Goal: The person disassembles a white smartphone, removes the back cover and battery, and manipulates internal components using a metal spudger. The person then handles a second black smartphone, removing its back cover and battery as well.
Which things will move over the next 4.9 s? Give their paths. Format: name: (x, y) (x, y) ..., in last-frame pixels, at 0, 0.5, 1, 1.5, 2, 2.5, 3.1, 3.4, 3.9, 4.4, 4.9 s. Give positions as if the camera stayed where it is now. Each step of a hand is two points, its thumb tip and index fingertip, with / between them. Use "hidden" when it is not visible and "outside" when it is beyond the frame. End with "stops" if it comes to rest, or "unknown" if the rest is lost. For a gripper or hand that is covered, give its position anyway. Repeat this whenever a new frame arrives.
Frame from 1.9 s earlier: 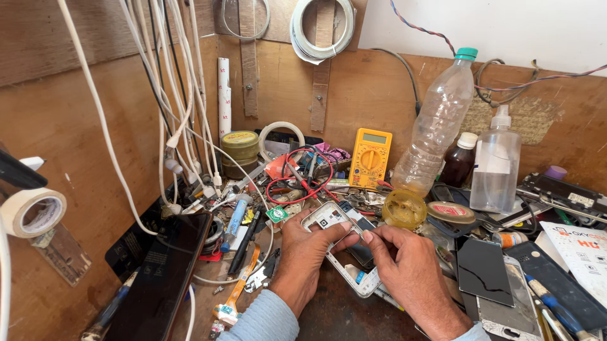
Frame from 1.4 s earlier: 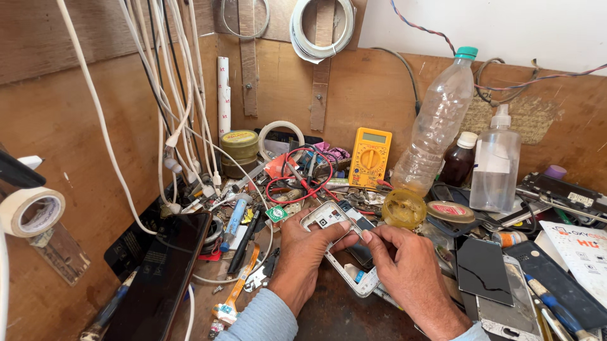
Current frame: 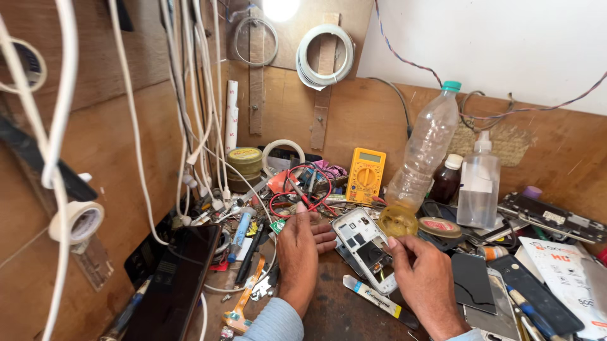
white phone housing frame: (367, 251) (470, 276) (485, 283) (487, 286) stops
black phone chassis with circuit board: (356, 246) (356, 246) (356, 246) (356, 246) (352, 243) (353, 248) (373, 221) (353, 228) (343, 224) (338, 222) (331, 223)
left hand: (297, 206)/(318, 217) (326, 213)/(328, 221) (326, 221)/(326, 222) (320, 214)/(321, 214) (306, 207)/(311, 213) (300, 208)/(307, 215) (329, 214)/(334, 212) (344, 226)/(348, 221) (333, 220)/(338, 216) (325, 218)/(332, 215) (318, 218)/(327, 213)
right hand: (392, 242)/(395, 251) (504, 272)/(509, 277) (519, 280)/(523, 291) (426, 263)/(433, 262) (345, 261)/(367, 232) (353, 267)/(369, 243) (404, 223)/(383, 226) (389, 224)/(363, 231) (383, 231)/(367, 240) (393, 225)/(370, 244) (377, 229)/(357, 250)

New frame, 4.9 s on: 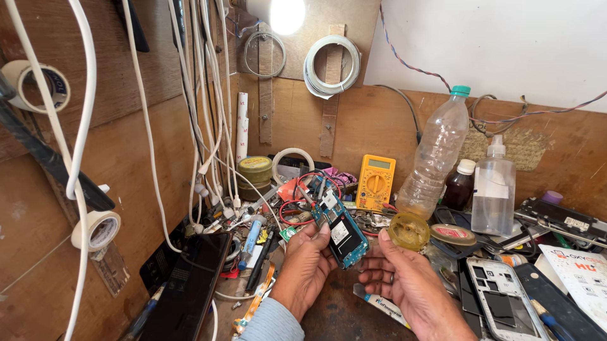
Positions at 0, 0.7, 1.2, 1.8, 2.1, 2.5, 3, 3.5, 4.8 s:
black phone chassis with circuit board: (340, 230) (318, 238) (326, 240) (328, 242) (331, 243) (331, 244) (330, 245) (340, 232) (346, 229)
left hand: (327, 225)/(336, 220) (302, 218)/(339, 217) (295, 206)/(339, 212) (297, 207)/(340, 217) (300, 207)/(342, 216) (299, 207)/(341, 217) (302, 215)/(324, 224) (344, 241)/(342, 211) (362, 254)/(358, 238)
right hand: (386, 236)/(367, 257) (384, 238)/(365, 257) (368, 257)/(357, 261) (355, 269)/(354, 264) (358, 265)/(356, 264) (361, 262)/(358, 261) (368, 257)/(358, 257) (374, 254)/(368, 242) (379, 251)/(374, 245)

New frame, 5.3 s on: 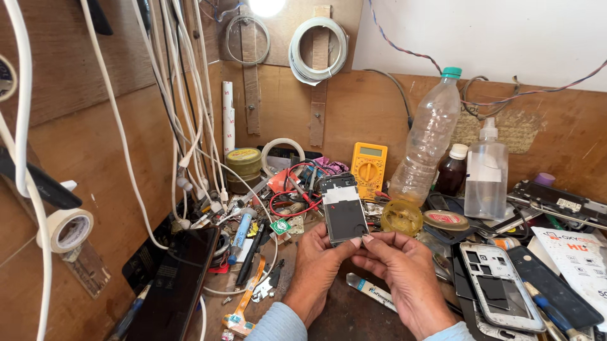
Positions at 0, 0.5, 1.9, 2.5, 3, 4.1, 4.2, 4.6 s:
black phone chassis with circuit board: (343, 212) (349, 218) (349, 221) (349, 218) (346, 216) (335, 225) (334, 227) (334, 231)
left hand: (357, 242)/(352, 230) (355, 249)/(353, 230) (353, 251)/(352, 233) (355, 250)/(351, 234) (357, 250)/(346, 230) (359, 244)/(346, 251) (353, 246)/(344, 246) (353, 245)/(349, 235)
right hand: (370, 240)/(366, 240) (370, 237)/(371, 234) (365, 244)/(373, 238) (365, 244)/(369, 242) (369, 240)/(368, 239) (359, 246)/(359, 249) stops

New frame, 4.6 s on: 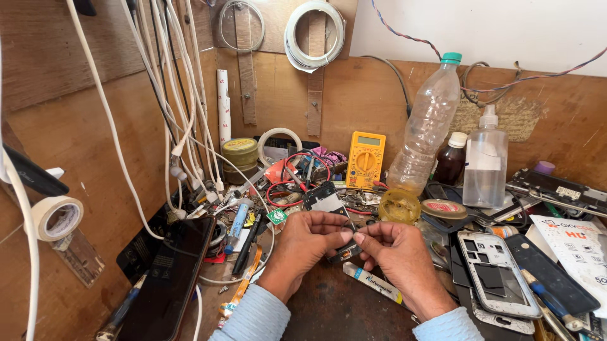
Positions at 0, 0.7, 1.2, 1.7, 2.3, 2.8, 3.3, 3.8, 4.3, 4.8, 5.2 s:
black phone chassis with circuit board: (331, 221) (332, 228) (332, 232) (333, 233) (330, 234) (328, 228) (326, 225) (326, 227) (328, 227) (331, 225) (340, 217)
left hand: (350, 234)/(346, 225) (338, 217)/(337, 212) (343, 212)/(339, 205) (339, 213)/(331, 200) (337, 214)/(327, 195) (338, 212)/(289, 177) (336, 206)/(307, 185) (334, 208)/(304, 189) (339, 210)/(310, 189) (328, 209)/(307, 188) (353, 230)/(333, 195)
right hand: (356, 236)/(355, 238) (354, 239)/(353, 239) (353, 239)/(352, 240) (352, 239)/(350, 240) (350, 242)/(349, 243) (355, 239)/(353, 241) (357, 237)/(354, 239) (364, 230)/(356, 237) (358, 235)/(354, 240) (360, 232)/(359, 238) (371, 225)/(370, 230)

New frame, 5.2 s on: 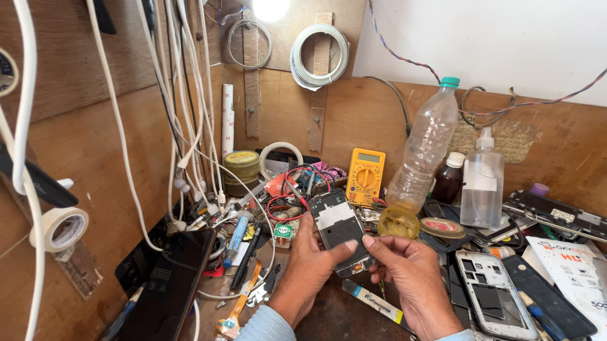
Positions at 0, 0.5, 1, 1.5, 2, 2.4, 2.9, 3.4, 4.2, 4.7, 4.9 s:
black phone chassis with circuit board: (340, 232) (339, 236) (349, 223) (349, 225) (348, 225) (349, 229) (352, 233) (351, 233) (352, 232) (356, 234) (358, 235)
left hand: (353, 246)/(333, 210) (350, 257)/(335, 207) (361, 250)/(358, 238) (360, 260)/(356, 236) (360, 258)/(354, 237) (361, 264)/(353, 238) (362, 266)/(355, 240) (362, 266)/(354, 241) (363, 266)/(355, 240) (367, 268)/(361, 243) (369, 270)/(363, 245)

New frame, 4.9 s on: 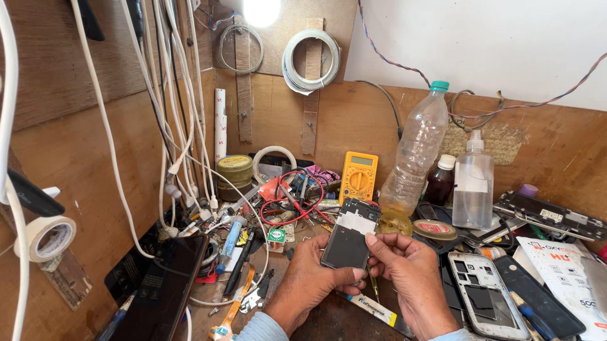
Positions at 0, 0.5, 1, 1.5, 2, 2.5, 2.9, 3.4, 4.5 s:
black phone chassis with circuit board: (351, 238) (351, 242) (352, 244) (347, 245) (347, 245) (343, 247) (341, 247) stops
left hand: (362, 273)/(356, 248) (364, 277)/(359, 253) (361, 256)/(361, 257) (363, 274)/(355, 253) (361, 277)/(356, 252) (358, 271)/(352, 253) (356, 271)/(349, 247) (357, 265)/(348, 249) (357, 265)/(348, 246)
right hand: (372, 239)/(370, 242) (370, 243)/(371, 248) (370, 241)/(370, 245) (364, 244)/(365, 251) (365, 244)/(365, 250) (359, 246)/(359, 253) (361, 247)/(360, 252) (360, 247)/(360, 254) (358, 249)/(357, 258)

